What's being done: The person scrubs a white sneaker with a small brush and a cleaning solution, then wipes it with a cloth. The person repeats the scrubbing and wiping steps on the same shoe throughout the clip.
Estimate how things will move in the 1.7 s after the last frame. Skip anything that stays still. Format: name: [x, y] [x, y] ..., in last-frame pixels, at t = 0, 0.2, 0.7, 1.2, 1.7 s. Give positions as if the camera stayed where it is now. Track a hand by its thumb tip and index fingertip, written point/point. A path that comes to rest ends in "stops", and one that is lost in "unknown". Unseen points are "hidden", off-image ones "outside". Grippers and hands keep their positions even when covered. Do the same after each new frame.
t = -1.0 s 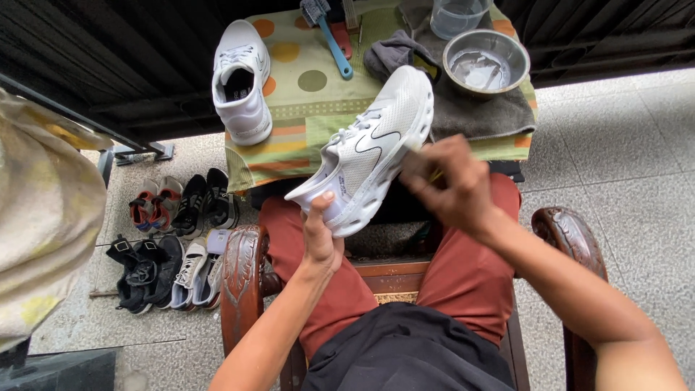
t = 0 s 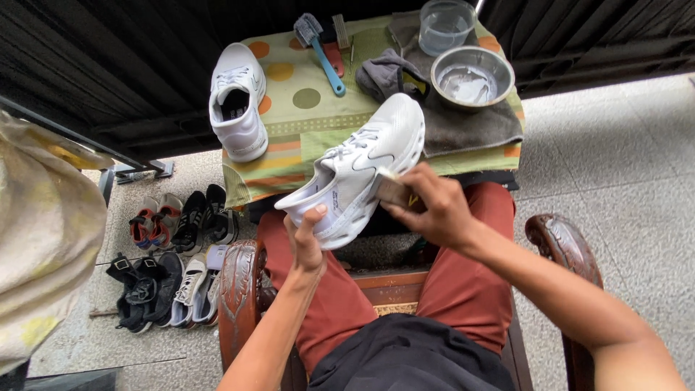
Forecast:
small brown wooden brush: [397, 191] [419, 167] [466, 113] [423, 161] [418, 163]
right hand: [389, 203]/[399, 188] [407, 178]/[420, 164] [453, 118]/[470, 119] [409, 173]/[425, 156] [405, 169]/[419, 160]

